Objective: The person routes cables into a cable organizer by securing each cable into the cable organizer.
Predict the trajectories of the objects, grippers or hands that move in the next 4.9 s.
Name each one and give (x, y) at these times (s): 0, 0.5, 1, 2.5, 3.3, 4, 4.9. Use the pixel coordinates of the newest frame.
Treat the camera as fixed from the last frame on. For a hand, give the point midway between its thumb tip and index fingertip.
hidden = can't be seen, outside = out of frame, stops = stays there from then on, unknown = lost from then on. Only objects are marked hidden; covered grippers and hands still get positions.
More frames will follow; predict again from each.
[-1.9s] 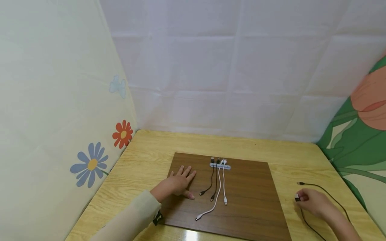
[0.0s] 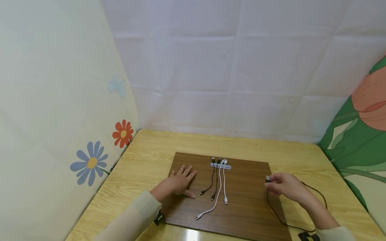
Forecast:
long black USB cable: (296, 227) (290, 225) (287, 223) (273, 216) (269, 215) (267, 212) (257, 213)
right hand: (270, 187) (264, 185) (259, 183) (246, 179) (240, 178) (237, 177) (236, 168)

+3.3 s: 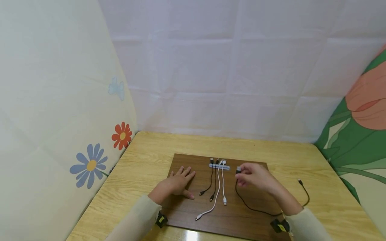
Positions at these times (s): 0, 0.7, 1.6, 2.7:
long black USB cable: (267, 214) (265, 211) (255, 212) (248, 211)
right hand: (238, 178) (236, 177) (234, 169) (230, 166)

